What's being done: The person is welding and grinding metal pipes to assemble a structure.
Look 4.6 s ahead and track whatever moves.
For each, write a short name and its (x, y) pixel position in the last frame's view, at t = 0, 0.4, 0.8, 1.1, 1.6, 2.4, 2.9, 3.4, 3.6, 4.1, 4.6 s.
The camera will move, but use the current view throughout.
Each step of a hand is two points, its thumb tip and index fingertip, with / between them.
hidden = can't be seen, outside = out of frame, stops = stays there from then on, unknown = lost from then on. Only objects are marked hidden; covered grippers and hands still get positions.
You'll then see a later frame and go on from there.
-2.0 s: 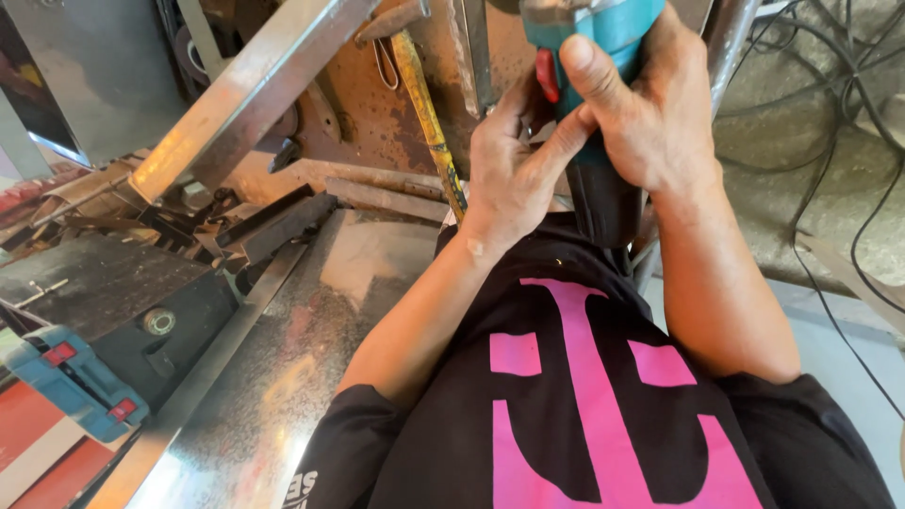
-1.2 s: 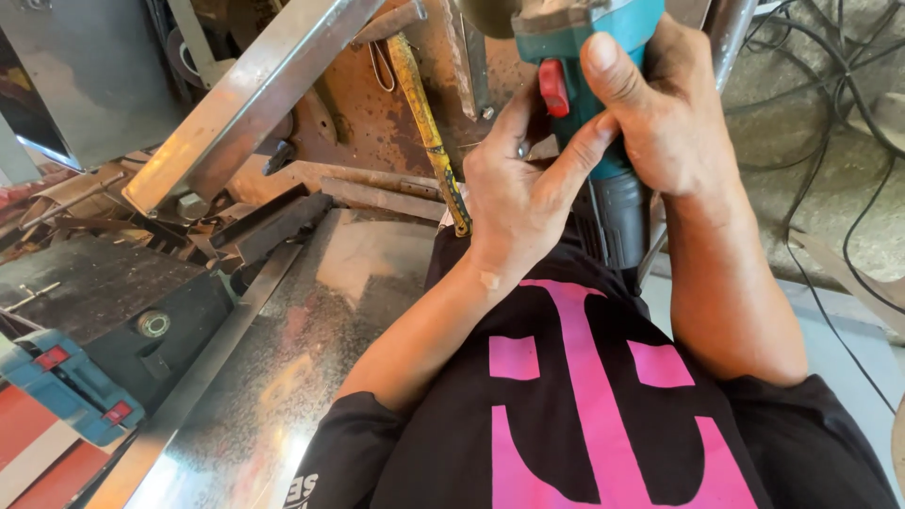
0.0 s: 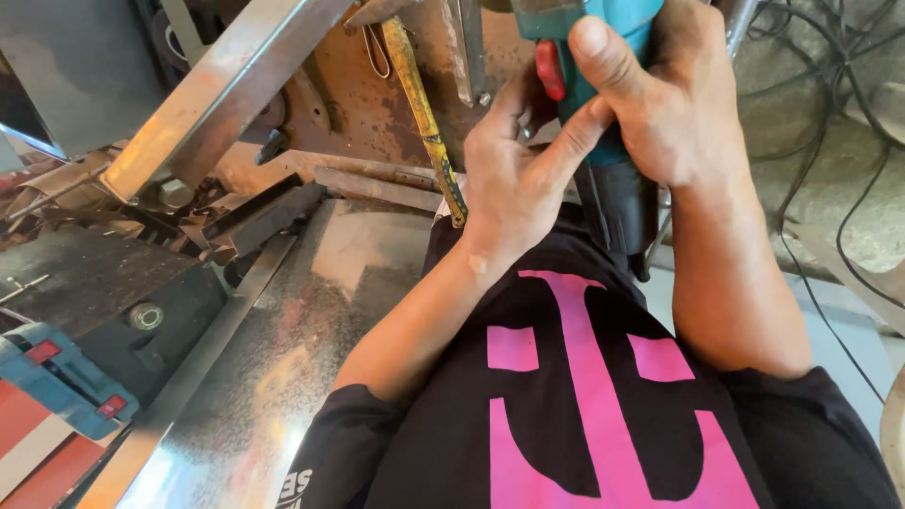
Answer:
teal angle grinder with green disc: (594, 85) (599, 73) (605, 70) (602, 64) (604, 64) (610, 66) (600, 85) (590, 85) (595, 91) (583, 94) (580, 95)
left hand: (600, 115)/(567, 73) (591, 115)/(568, 55) (595, 111)/(571, 51) (593, 106)/(570, 50) (592, 109)/(571, 49) (615, 95)/(587, 55) (604, 113)/(575, 70) (593, 115)/(566, 73) (602, 115)/(573, 79) (588, 117)/(565, 86) (593, 115)/(562, 75)
right hand: (585, 39)/(572, 25) (555, 40)/(607, 6) (565, 36)/(608, 1) (566, 30)/(610, 11) (561, 28)/(618, 33) (588, 9)/outside (571, 32)/(578, 23) (566, 45)/(572, 22) (560, 38)/(580, 8) (561, 46)/(569, 30) (568, 39)/(568, 36)

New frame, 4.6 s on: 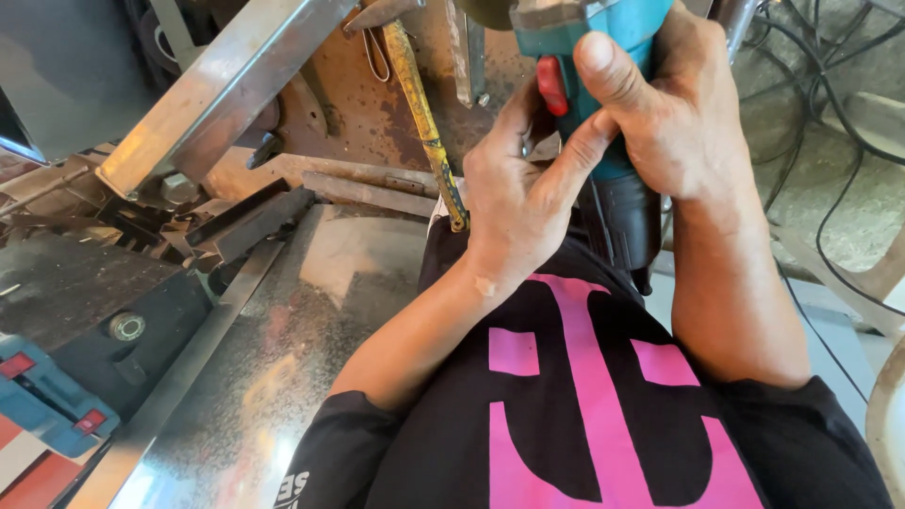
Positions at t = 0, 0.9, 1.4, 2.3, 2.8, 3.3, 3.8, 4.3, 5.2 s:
teal angle grinder with green disc: (594, 99) (600, 83) (609, 67) (613, 71) (599, 83) (598, 89) (601, 93) (605, 79) (614, 80)
left hand: (608, 119)/(574, 80) (601, 108)/(574, 78) (597, 109)/(581, 61) (595, 114)/(569, 62) (613, 109)/(577, 73) (612, 106)/(569, 73) (619, 106)/(586, 77) (630, 96)/(589, 61) (635, 88)/(599, 61)
right hand: (589, 44)/(581, 41) (590, 31)/(580, 34) (570, 44)/(614, 46) (578, 43)/(618, 29) (594, 21)/(572, 16) (595, 27)/(570, 28) (613, 24)/(571, 45) (628, 16)/(574, 32) outside/(593, 18)

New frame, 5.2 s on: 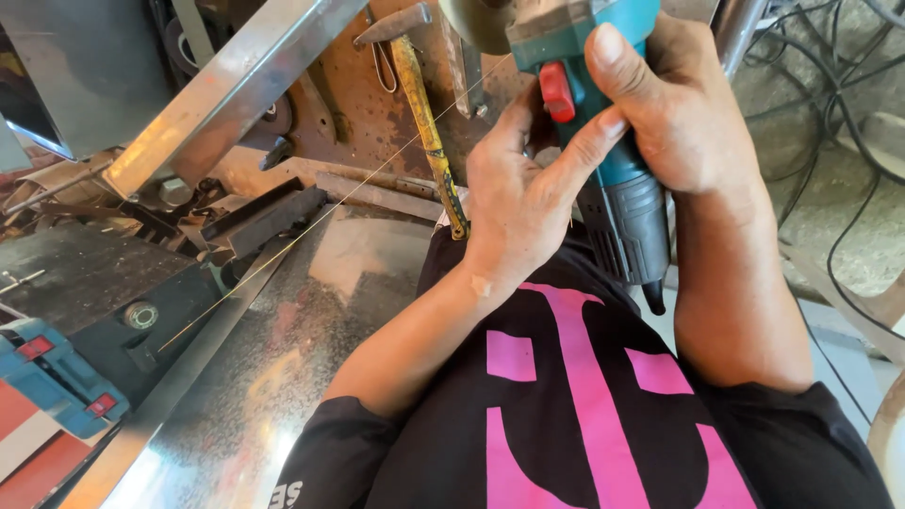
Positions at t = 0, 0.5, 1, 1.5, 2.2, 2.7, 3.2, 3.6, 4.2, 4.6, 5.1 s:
teal angle grinder with green disc: (594, 110) (590, 100) (593, 85) (588, 84) (584, 82) (586, 80) (594, 72) (586, 82) (575, 110) (443, 280) (376, 370)
left hand: (613, 119)/(584, 90) (599, 114)/(576, 80) (595, 111)/(584, 66) (586, 115)/(575, 75) (568, 125)/(549, 57) (571, 127)/(548, 57) (574, 114)/(557, 48) (569, 121)/(557, 60) (571, 128)/(562, 83) (455, 332)/(442, 243) (403, 380)/(388, 290)
right hand: (610, 38)/(576, 51) (599, 41)/(573, 29) (576, 48)/(579, 38) (563, 54)/(575, 40) (534, 69)/(599, 16) (527, 67)/(588, 13) (552, 60)/(603, 15) (548, 81)/(587, 48) (522, 97)/(554, 65) (386, 333)/(433, 239) (284, 432)/(347, 327)

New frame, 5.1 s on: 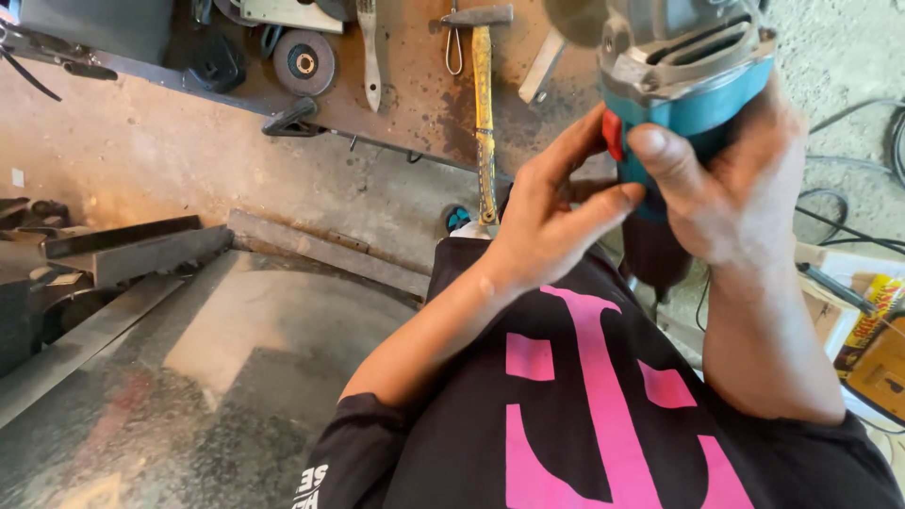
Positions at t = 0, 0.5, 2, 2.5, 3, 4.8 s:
teal angle grinder with green disc: (667, 130) (576, 156) outside hidden hidden hidden
left hand: (631, 194)/(622, 100) (584, 214)/(530, 133) outside (661, 92)/(666, 58) (578, 146)/(571, 124) (587, 161)/(583, 144)
right hand: (633, 135)/(680, 54) (613, 149)/(572, 112) outside unknown

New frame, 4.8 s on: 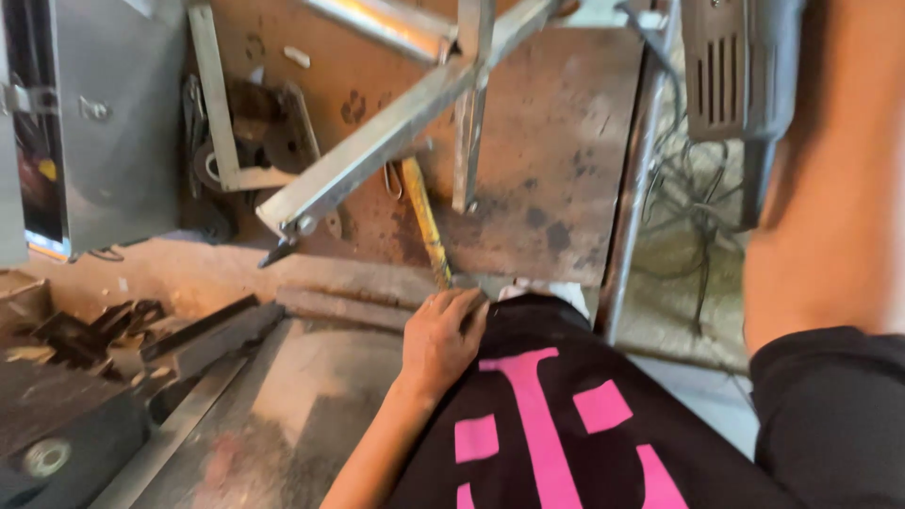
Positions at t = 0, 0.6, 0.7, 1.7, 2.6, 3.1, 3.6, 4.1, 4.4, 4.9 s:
teal angle grinder with green disc: hidden (559, 314) (550, 332) (533, 253) (626, 353) (674, 479) (591, 369) (485, 387) (408, 412) (423, 391)
yellow-handled hammer: (424, 215) (424, 215) (424, 215) (424, 215) (423, 214) (376, 181) (358, 187) stops
reddish-brown flap disc: hidden (271, 226) (271, 226) (289, 219) (484, 234) stops
left hand: (485, 308)/(478, 295) (472, 362)/(466, 349) (465, 375)/(458, 359) (286, 205)/(253, 212) (456, 256)/(428, 233) (380, 222)/(364, 199) (573, 390)/(592, 299) (498, 405)/(505, 325) (417, 424)/(437, 347) (435, 399)/(447, 309)

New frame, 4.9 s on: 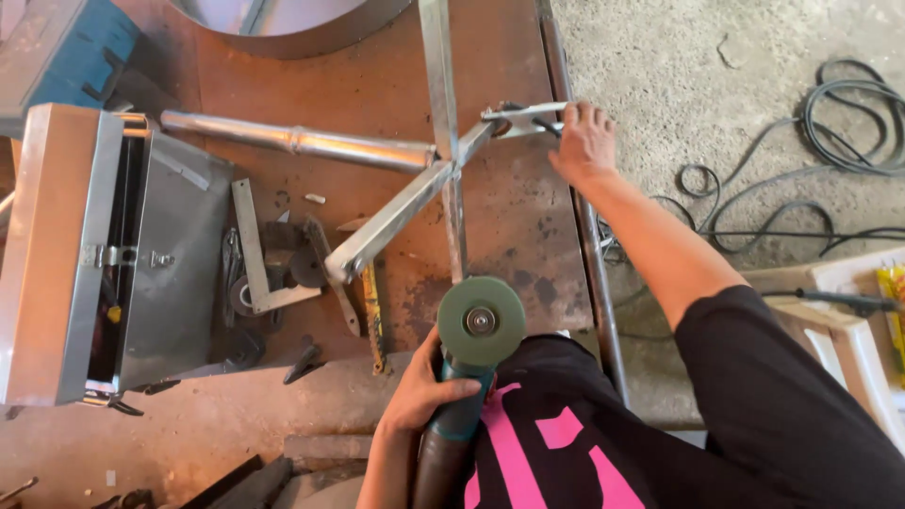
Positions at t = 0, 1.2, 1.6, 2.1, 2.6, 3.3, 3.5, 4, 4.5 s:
teal angle grinder with green disc: (464, 389) (516, 290) (510, 272) (517, 237) (512, 245) (476, 376) (464, 409) (498, 470) (496, 451)
metal welding ground clamp: (526, 120) (522, 101) (555, 107) outside outside hidden hidden hidden hidden
left hand: (476, 388)/(469, 318) (534, 278)/(502, 241) (527, 267)/(500, 232) (530, 239)/(507, 218) (524, 238)/(499, 215) (487, 380)/(483, 308) (475, 418)/(468, 338) (511, 477)/(509, 381) (507, 461)/(498, 371)
right hand: (554, 151)/(573, 109) (549, 130)/(552, 121) (589, 138)/(589, 131) (593, 47)/(612, 39) (586, 20)/outside (501, 351)/(485, 288) (512, 381)/(504, 313) (498, 445)/(494, 404) (512, 419)/(514, 358)

